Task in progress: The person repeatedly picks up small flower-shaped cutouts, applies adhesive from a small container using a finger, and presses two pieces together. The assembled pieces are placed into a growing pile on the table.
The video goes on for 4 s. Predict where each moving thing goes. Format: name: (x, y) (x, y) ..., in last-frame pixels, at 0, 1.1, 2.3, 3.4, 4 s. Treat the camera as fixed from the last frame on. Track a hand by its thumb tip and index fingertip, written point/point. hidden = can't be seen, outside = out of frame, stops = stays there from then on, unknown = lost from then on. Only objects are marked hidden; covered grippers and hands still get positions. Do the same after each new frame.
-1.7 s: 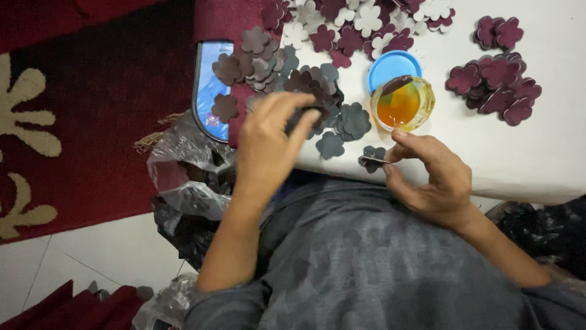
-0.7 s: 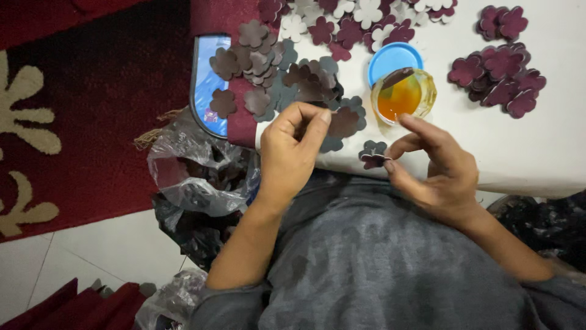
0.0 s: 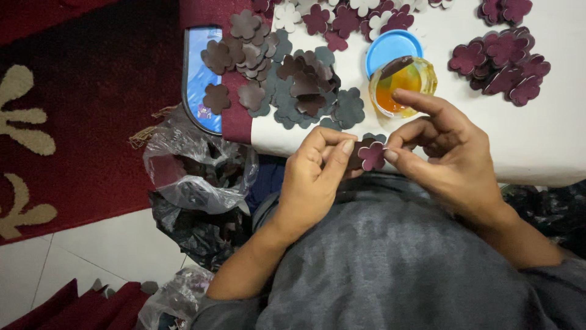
left hand: (346, 145)/(354, 141) (359, 155)/(353, 132) (358, 160)/(348, 128) (360, 159)/(348, 123) (370, 167)/(343, 110)
right hand: (392, 156)/(398, 95) (381, 152)/(394, 91) (383, 155)/(391, 96) (380, 160)/(385, 97) (385, 154)/(394, 93)

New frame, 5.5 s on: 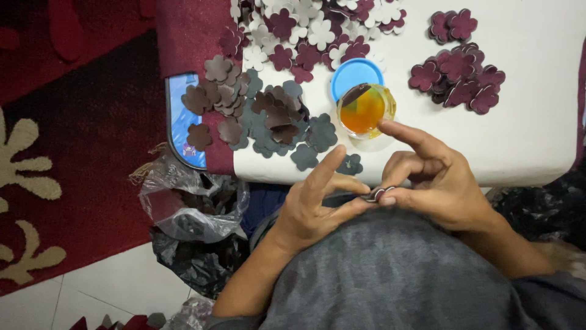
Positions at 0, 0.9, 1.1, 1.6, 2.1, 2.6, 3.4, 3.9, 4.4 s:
maroon flower cutout with white back: (380, 193) (487, 79) (487, 79) (487, 79) (487, 79) hidden hidden hidden hidden
maroon flower cutout with white back: hidden hidden hidden (305, 68) (317, 132) (332, 147) (350, 161) (358, 176) (352, 195)
left hand: (370, 207)/(340, 145) (320, 50)/(320, 22) (320, 48)/(319, 21) (305, 72)/(295, 57) (309, 136)/(304, 110) (318, 151)/(310, 117) (339, 164)/(323, 116) (342, 176)/(334, 131) (341, 188)/(339, 172)
right hand: (386, 198)/(382, 124) (490, 91)/(571, 39) (494, 90)/(530, 52) (356, 150)/(368, 113) (359, 150)/(375, 110) (371, 188)/(379, 154) (375, 165)/(353, 159) (377, 172)/(383, 142) (369, 189)/(375, 152)

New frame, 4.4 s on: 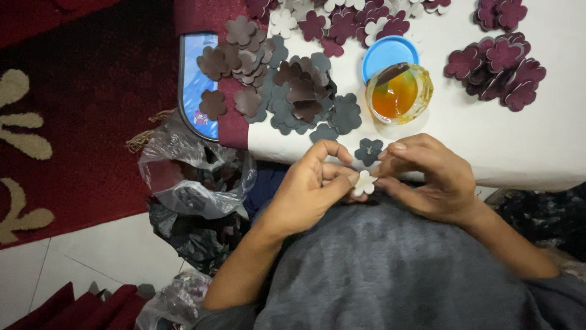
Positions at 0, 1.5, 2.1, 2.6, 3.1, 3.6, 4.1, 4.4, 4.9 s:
maroon flower cutout with white back: (363, 183) (379, 165) (367, 170) (365, 167) (365, 164) (365, 163) (364, 167) (365, 168) (369, 166)
left hand: (353, 176)/(351, 159) (329, 144)/(350, 126) (337, 148)/(350, 121) (338, 149)/(339, 115) (361, 169)/(335, 113) (357, 164)/(330, 108) (356, 165)/(325, 110) (356, 167)/(325, 110) (355, 162)/(320, 106)
right hand: (381, 179)/(396, 141) (398, 160)/(407, 101) (387, 166)/(392, 102) (381, 165)/(390, 102) (381, 166)/(390, 102) (382, 167)/(395, 100) (379, 164)/(386, 101) (379, 167)/(386, 104) (383, 161)/(393, 100)

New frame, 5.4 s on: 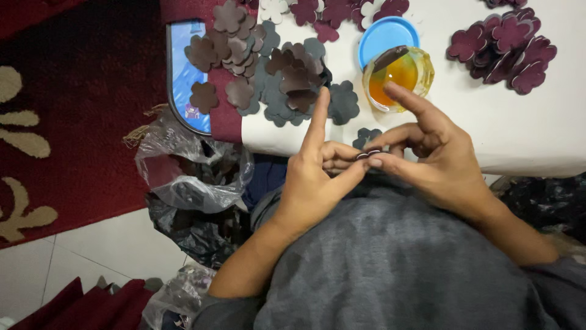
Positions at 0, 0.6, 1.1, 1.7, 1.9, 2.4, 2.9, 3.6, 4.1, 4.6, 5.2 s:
maroon flower cutout with white back: (369, 154) (380, 158) (526, 40) (534, 58) (534, 58) (534, 58) hidden hidden hidden hidden hidden
maroon flower cutout with white back: hidden hidden hidden (332, 10) (331, 41) (318, 107) (336, 114) (362, 132) (365, 136) (366, 141) (378, 144)
left hand: (363, 164)/(318, 92) (374, 168)/(344, 88) (327, 23)/outside (327, 21)/(319, 12) (323, 51)/(317, 41) (313, 109)/(304, 82) (324, 119)/(302, 74) (348, 136)/(325, 81) (350, 136)/(321, 78) (348, 140)/(321, 82) (338, 135)/(336, 123)
right hand: (379, 161)/(391, 85) (393, 161)/(420, 86) (515, 62)/outside (374, 122)/(394, 84) (370, 127)/(393, 86) (376, 127)/(398, 86) (378, 154)/(407, 123) (387, 142)/(369, 131) (391, 143)/(372, 133) (420, 127)/(428, 113) (399, 144)/(434, 116)

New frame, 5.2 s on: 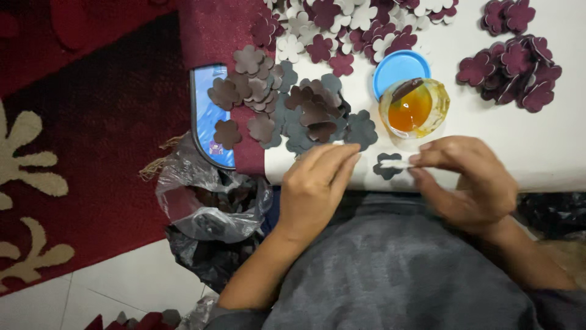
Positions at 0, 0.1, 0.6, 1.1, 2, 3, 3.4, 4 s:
maroon flower cutout with white back: (396, 164) (405, 158) (403, 157) (400, 162) (379, 179) (366, 171) (369, 171) (370, 174)
dark brown flower cutout: hidden hidden hidden (363, 148) (366, 179) (365, 168) hidden hidden
left hand: (355, 158)/(353, 147) (367, 156)/(364, 140) (364, 141)/(360, 139) (345, 137)/(350, 138) (360, 165)/(368, 140) (363, 174)/(342, 124) (365, 176)/(345, 125) (355, 166)/(340, 122)
right hand: (415, 163)/(451, 136) (425, 160)/(464, 131) (421, 159)/(463, 124) (422, 167)/(458, 112) (399, 177)/(412, 108) (400, 164)/(414, 106) (387, 176)/(396, 115) (389, 175)/(400, 114)

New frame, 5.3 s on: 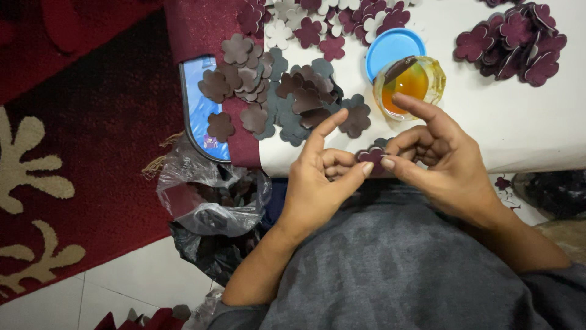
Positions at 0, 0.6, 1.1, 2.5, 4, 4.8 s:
maroon flower cutout with white back: (374, 161) (389, 160) (532, 52) stops
maroon flower cutout with white back: hidden hidden hidden (348, 126) (372, 174) (383, 160)
left hand: (366, 167)/(341, 112) (380, 173)/(363, 104) (292, 41)/(283, 7) (337, 131)/(325, 99) (357, 167)/(349, 146) (354, 131)/(347, 109)
right hand: (390, 164)/(400, 98) (404, 161)/(423, 94) (543, 66)/outside (391, 165)/(408, 138) (388, 173)/(408, 137) (400, 162)/(425, 124)

